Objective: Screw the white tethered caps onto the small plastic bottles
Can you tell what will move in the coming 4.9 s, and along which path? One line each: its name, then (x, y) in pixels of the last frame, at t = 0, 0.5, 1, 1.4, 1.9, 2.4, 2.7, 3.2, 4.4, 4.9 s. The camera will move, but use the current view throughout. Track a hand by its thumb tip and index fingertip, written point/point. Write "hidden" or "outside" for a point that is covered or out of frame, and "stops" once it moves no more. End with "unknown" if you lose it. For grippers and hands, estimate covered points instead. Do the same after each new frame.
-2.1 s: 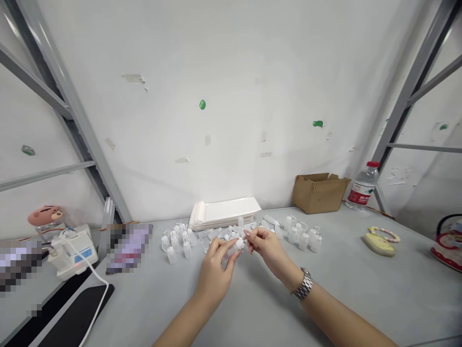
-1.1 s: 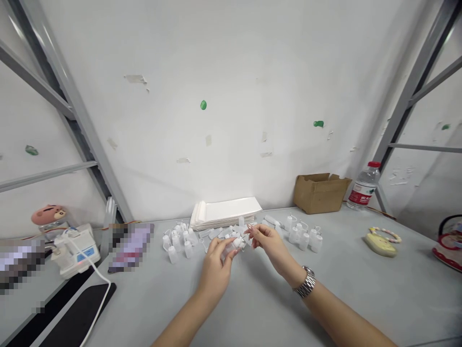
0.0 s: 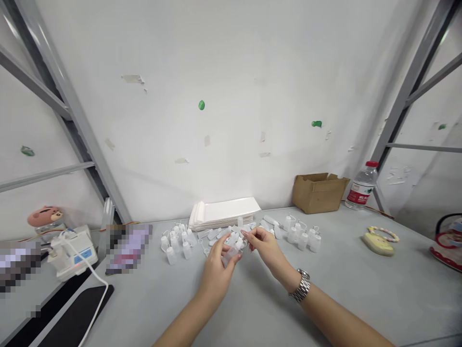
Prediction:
small plastic bottle with white tethered cap: (233, 250) (232, 248) (235, 248) (238, 243) (264, 221) (282, 234) (281, 236) (284, 237) hidden hidden
left hand: (237, 252)/(231, 235) (236, 249)/(227, 232) (237, 253)/(233, 236) (237, 251)/(233, 235) (232, 249)/(232, 236) (232, 250)/(233, 237) (232, 249)/(234, 237) (233, 249)/(234, 238) (221, 254)/(224, 248) (210, 261)/(218, 252)
right hand: (243, 231)/(248, 241) (242, 234)/(242, 239) (245, 230)/(246, 237) (251, 225)/(250, 231) (275, 207)/(273, 210) (282, 219)/(285, 226) (284, 224)/(285, 229) (285, 225)/(287, 229) (250, 243)/(245, 239) (251, 241)/(251, 238)

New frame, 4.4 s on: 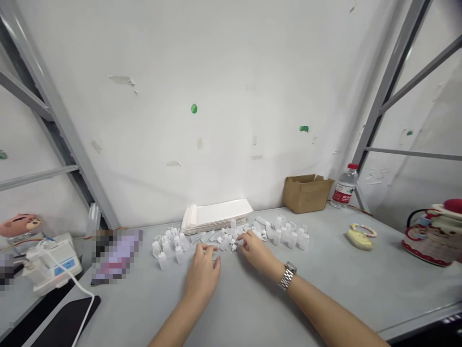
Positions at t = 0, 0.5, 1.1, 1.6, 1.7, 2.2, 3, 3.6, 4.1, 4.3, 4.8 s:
small translucent plastic bottle: hidden hidden hidden hidden hidden hidden hidden (241, 244) (227, 247) stops
left hand: (214, 256)/(218, 250) (204, 264)/(212, 254) (226, 267)/(231, 261) (196, 261)/(203, 249) (196, 260)/(204, 250) (198, 257)/(205, 252) (203, 257)/(208, 260) (213, 245)/(211, 250) (214, 242)/(213, 245) (216, 244)/(216, 244) (217, 246)/(216, 245)
right hand: (243, 244)/(238, 240) (244, 242)/(244, 239) (242, 246)/(245, 244) (243, 246)/(247, 244) (243, 246)/(247, 244) (245, 240)/(249, 242) (244, 240)/(248, 243) (244, 240)/(248, 243) (233, 248)/(238, 249) (229, 252)/(235, 254) (229, 251)/(236, 254)

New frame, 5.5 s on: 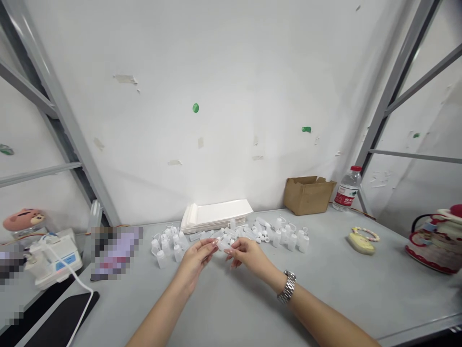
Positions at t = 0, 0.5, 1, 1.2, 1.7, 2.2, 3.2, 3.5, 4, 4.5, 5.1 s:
right hand: (226, 248)/(232, 251) (225, 248)/(231, 252) (227, 247)/(230, 249) (227, 247)/(230, 251) (228, 247)/(229, 251) (227, 251)/(227, 249) (226, 254)/(228, 255) (228, 251)/(227, 255) (228, 243)/(226, 251) (223, 247)/(223, 252) (220, 254)/(222, 258)

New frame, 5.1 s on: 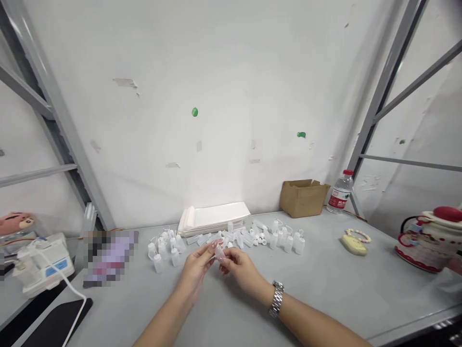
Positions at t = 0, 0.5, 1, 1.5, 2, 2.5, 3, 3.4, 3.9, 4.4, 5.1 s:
small translucent plastic bottle: (219, 254) (220, 257) (219, 257) (221, 254) (203, 246) (205, 243) (210, 245) (213, 247) (225, 255) (227, 257) (220, 259)
thin needle nozzle tip: (217, 245) (221, 247) (219, 246) (219, 244) (204, 233) (209, 230) (216, 234) (218, 239) (228, 248) (230, 248) hidden
white tethered cap: hidden hidden hidden hidden hidden hidden (254, 240) (246, 233) (229, 246) (232, 247) (229, 249)
left hand: (216, 243)/(220, 240) (222, 246)/(226, 241) (217, 242)/(223, 241) (220, 244)/(226, 241) (200, 241)/(203, 238) (210, 241)/(209, 240) (215, 244)/(212, 237) (219, 245)/(218, 241) (232, 257)/(234, 256) (234, 262)/(236, 255) (226, 260)/(229, 249)
right hand: (218, 256)/(220, 261) (216, 263)/(220, 270) (217, 265)/(221, 265) (220, 262)/(224, 269) (249, 237)/(245, 239) (258, 244)/(253, 241) (260, 244)/(254, 247) (248, 234)/(244, 235) (230, 246)/(227, 245) (231, 248)/(232, 246) (227, 247)/(232, 248)

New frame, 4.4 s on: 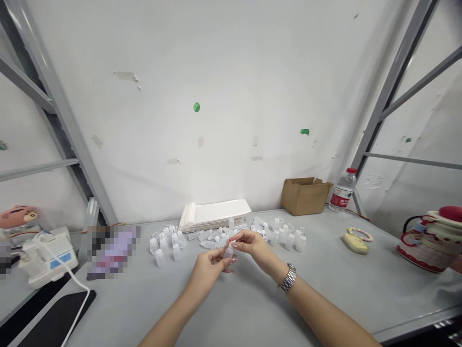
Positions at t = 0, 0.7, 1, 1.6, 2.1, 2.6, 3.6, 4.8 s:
left hand: (235, 258)/(237, 252) (228, 256)/(230, 245) (225, 254)/(230, 241) (226, 252)/(231, 238) (227, 248)/(230, 237) (226, 250)/(229, 243) (227, 250)/(223, 234) (234, 255)/(233, 251)
right hand: (232, 245)/(234, 243) (228, 243)/(233, 244) (232, 241)/(232, 245) (231, 241)/(231, 243) (242, 226)/(240, 229) (233, 243)/(230, 240) (233, 242)/(230, 241) (230, 242)/(230, 244)

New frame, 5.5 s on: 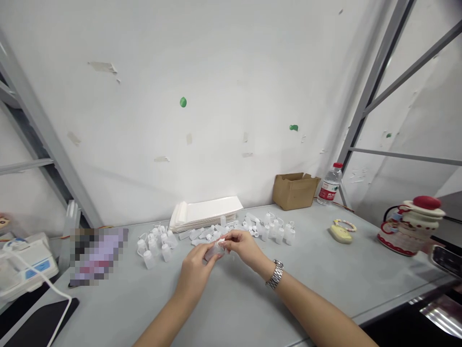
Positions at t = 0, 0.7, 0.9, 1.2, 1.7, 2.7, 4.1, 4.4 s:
small translucent plastic bottle: (214, 252) (210, 248) (204, 241) (208, 242) (211, 242) (220, 248) (215, 245) (216, 245)
white tethered cap: (222, 242) (218, 239) (207, 231) (215, 235) (220, 238) stops
left hand: (219, 252)/(219, 245) (214, 246)/(211, 237) (211, 238)/(203, 225) (213, 241)/(208, 230) (217, 245)/(213, 234) (213, 254)/(220, 239) (215, 251)/(217, 235) (215, 251)/(217, 235)
right hand: (219, 243)/(220, 243) (223, 237)/(220, 236) (225, 236)/(220, 232) (223, 239)/(221, 238) (235, 227)/(232, 221) (232, 232)/(227, 222) (230, 231)/(227, 227) (230, 231)/(228, 227)

